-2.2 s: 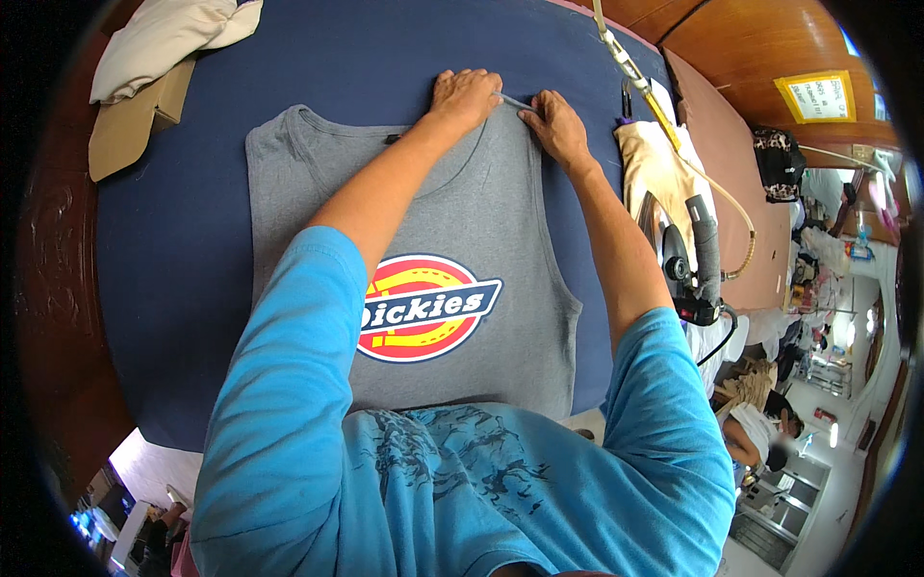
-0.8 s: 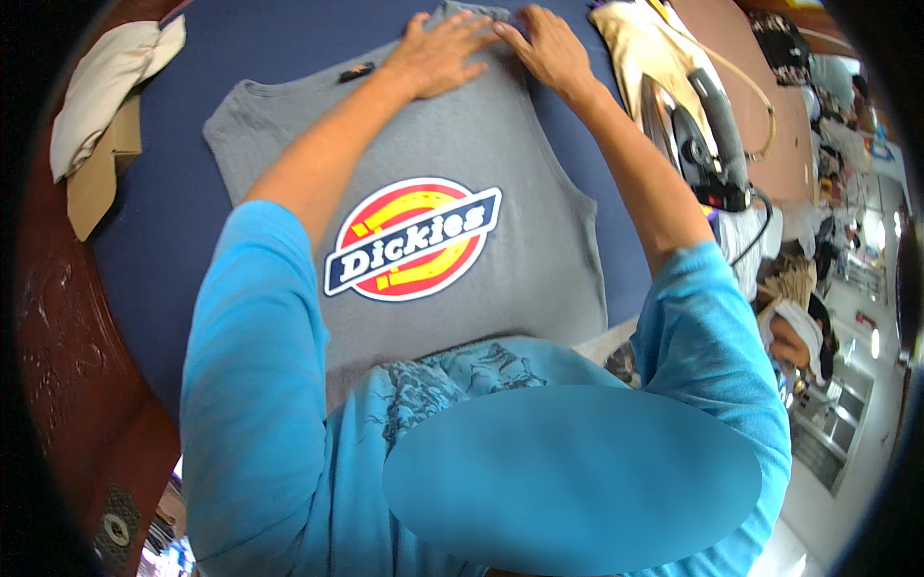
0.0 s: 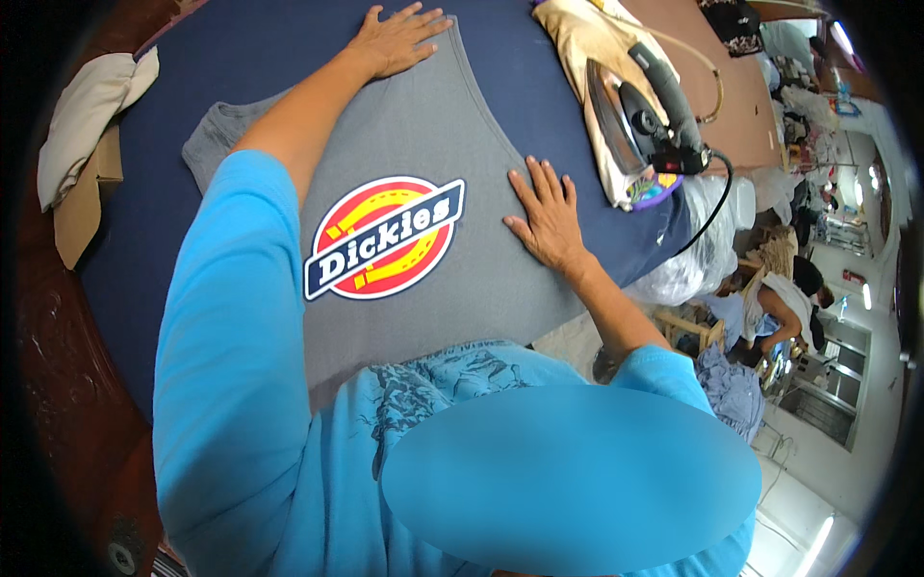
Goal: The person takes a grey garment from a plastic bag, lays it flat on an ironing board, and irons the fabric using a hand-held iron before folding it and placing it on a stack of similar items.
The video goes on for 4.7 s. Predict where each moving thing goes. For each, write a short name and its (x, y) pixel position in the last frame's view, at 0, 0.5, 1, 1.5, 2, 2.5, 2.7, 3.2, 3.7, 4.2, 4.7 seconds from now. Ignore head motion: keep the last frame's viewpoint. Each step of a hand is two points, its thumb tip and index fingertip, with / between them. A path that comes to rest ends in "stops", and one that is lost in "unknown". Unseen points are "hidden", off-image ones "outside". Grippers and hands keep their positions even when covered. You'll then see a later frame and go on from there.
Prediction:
steam iron with grey handle: (642, 118) (646, 114) (467, 72) (435, 64) (414, 62) (443, 47) (444, 34) (446, 33) (465, 43) (533, 167) (554, 239)
left hand: (430, 50)/(446, 25) (432, 38)/(451, 23) (424, 31)/(447, 24) (233, 76)/(233, 69) (221, 108)/(204, 123) (223, 107)/(204, 123) (224, 108)/(204, 124) (221, 107)/(200, 123) (222, 105)/(203, 121) (443, 50)/(444, 24) unknown
right hand: (506, 219)/(515, 173) (645, 93)/(660, 79) (463, 60)/(465, 20) (394, 28)/(433, 14) (362, 27)/(403, 9) (403, 3)/outside outside outside outside (517, 127)/(544, 113) (557, 212)/(586, 211)

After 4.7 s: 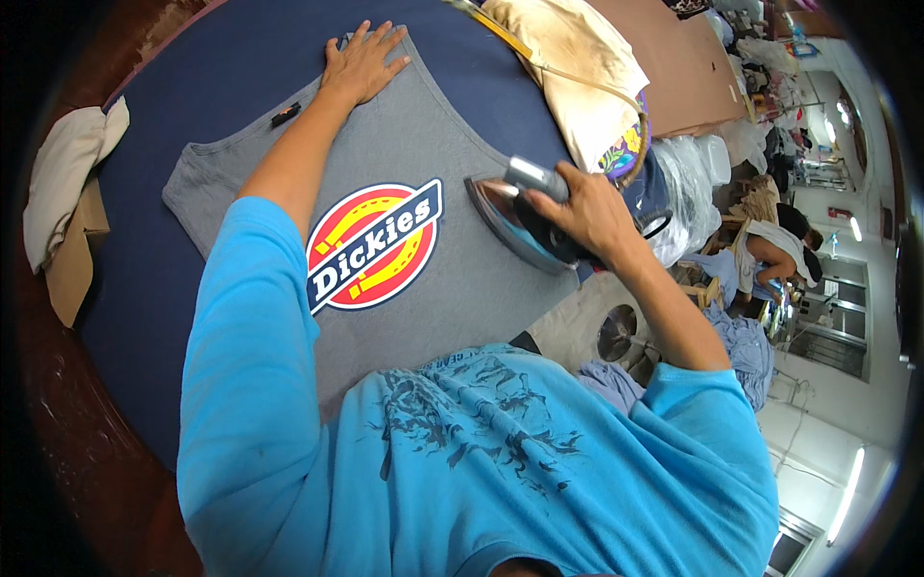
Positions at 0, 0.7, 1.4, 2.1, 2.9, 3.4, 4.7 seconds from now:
steam iron with grey handle: (534, 221) (532, 190) (406, 74) (372, 71) (255, 125) (221, 206) (244, 339)
right hand: (532, 194)/(560, 188) (529, 158)/(559, 159) (366, 32)/(398, 19) (322, 37)/(355, 20) (199, 124)/(219, 90) (182, 233)/(188, 181) (255, 384)/(215, 351)

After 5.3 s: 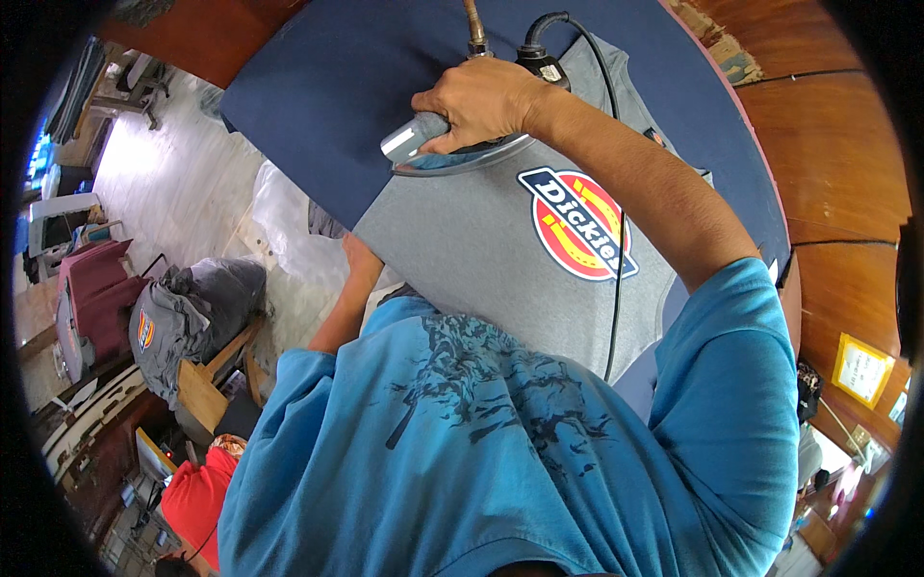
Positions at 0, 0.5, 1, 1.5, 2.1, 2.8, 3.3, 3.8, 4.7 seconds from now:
steam iron with grey handle: (469, 137) (538, 87) (596, 108) (605, 109) (614, 85) (608, 68) (650, 61) (660, 153) (696, 206)
left hand: (384, 230)/(372, 214) (475, 146)/(462, 102) (497, 128)/(495, 92) (499, 127)/(496, 89) (497, 132)/(492, 95) (497, 136)/(493, 98) (494, 129)/(488, 94) (612, 58)/(605, 49) (611, 52)/(597, 45)
right hand: (425, 153)/(433, 113) (504, 39)/(539, 33) (576, 56)/(600, 64) (598, 52)/(618, 67) (619, 30)/(635, 46) (607, 13)/(626, 29) (652, 19)/(661, 20) (666, 105)/(680, 121) (717, 166)/(723, 185)

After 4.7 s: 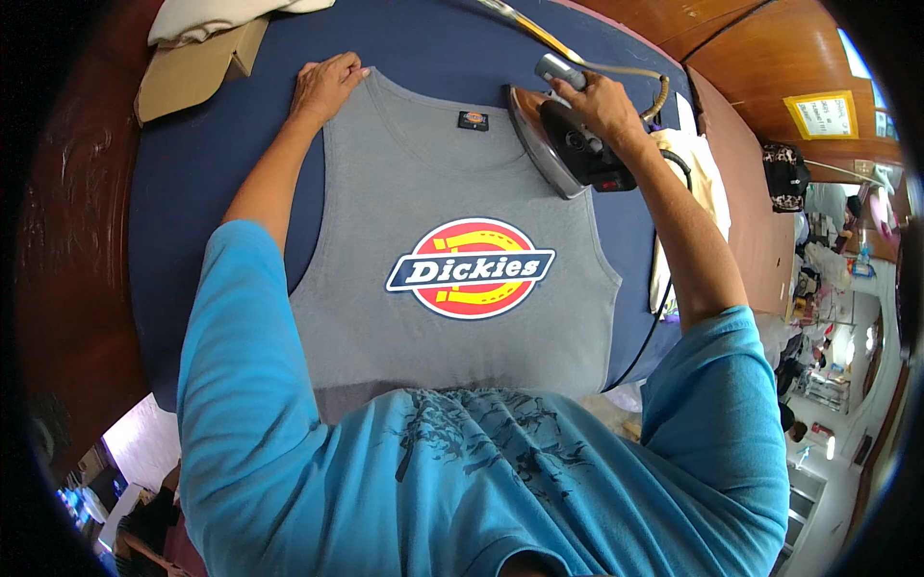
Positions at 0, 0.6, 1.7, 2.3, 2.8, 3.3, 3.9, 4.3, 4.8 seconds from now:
steam iron with grey handle: (563, 140) (545, 179) (492, 176) (591, 158) (567, 138) (578, 127) (596, 169) (586, 191) (601, 335)
left hand: (368, 69)/(352, 74) (369, 67)/(351, 71) (365, 69)/(345, 74) (363, 70)/(346, 74) (365, 70)/(345, 75) (365, 70)/(345, 75) (364, 72)/(345, 75) (349, 65)/(328, 67) (355, 64)/(337, 61)
right hand: (552, 87)/(573, 92) (538, 175)/(553, 145) (460, 168)/(476, 130) (595, 101)/(613, 110) (553, 93)/(569, 79) (566, 72)/(585, 67) (597, 110)/(616, 116) (574, 129)/(588, 121) (613, 307)/(630, 296)

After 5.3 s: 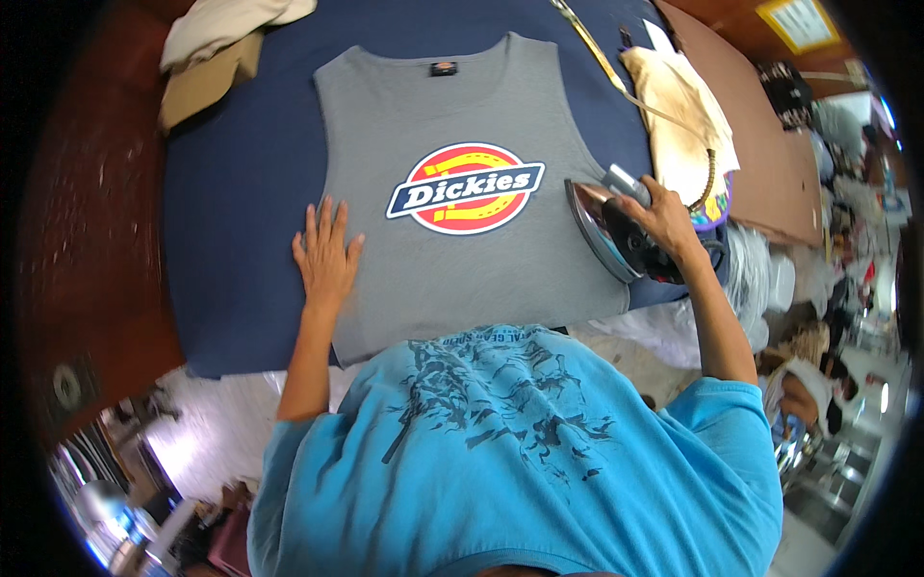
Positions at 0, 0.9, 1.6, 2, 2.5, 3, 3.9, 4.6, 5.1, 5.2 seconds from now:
steam iron with grey handle: (624, 228) (382, 337) (454, 172) (370, 90) (364, 69) (324, 55) (419, 69) (527, 68) (544, 107) (541, 123)
left hand: (362, 241)/(342, 207) (338, 352)/(353, 355) (352, 229)/(325, 208) unknown
right hand: (620, 199)/(637, 192) (341, 326)/(332, 288) (428, 144)/(424, 109) (338, 63)/(357, 44) (342, 36)/(361, 23) (303, 30)/(314, 16) (398, 53)/(399, 36) (520, 37)/(525, 28) (547, 89)/(538, 68) (555, 114)/(536, 89)

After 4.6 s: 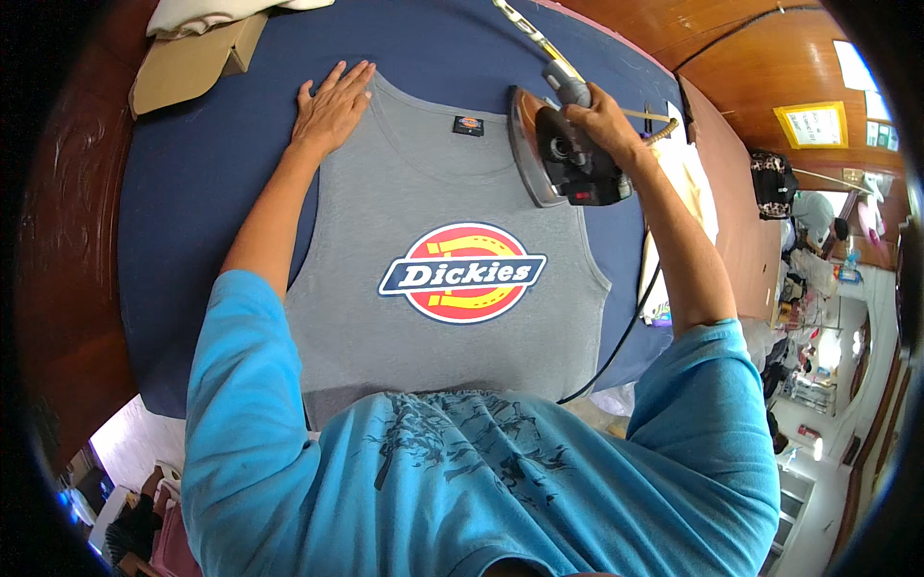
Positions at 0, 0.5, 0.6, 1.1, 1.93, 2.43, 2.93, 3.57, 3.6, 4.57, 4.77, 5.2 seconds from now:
grey Dickies tank top: (462, 265) (462, 265) (462, 265) (462, 265) (462, 265) (462, 265) (462, 265) (462, 265) (450, 278) outside hidden hidden
steam iron with grey handle: (560, 149) (571, 205) (562, 220) (585, 170) (572, 133) (600, 230) (638, 356) (694, 241) (695, 240) hidden hidden hidden
left hand: (362, 94)/(369, 67) (361, 92)/(368, 67) (363, 92)/(370, 67) (361, 96)/(368, 67) (355, 101)/(364, 67) (353, 99)/(364, 64) (346, 137)/(334, 97) (295, 340)/(287, 335) (293, 342)/(286, 336) unknown
right hand: (565, 113)/(568, 99) (581, 188)/(575, 156) (579, 215)/(566, 180) (594, 128)/(604, 123) (570, 84)/(578, 76) (606, 196)/(615, 167) (659, 339)/(666, 312) (653, 222)/(670, 208) (637, 232)/(654, 219) unknown

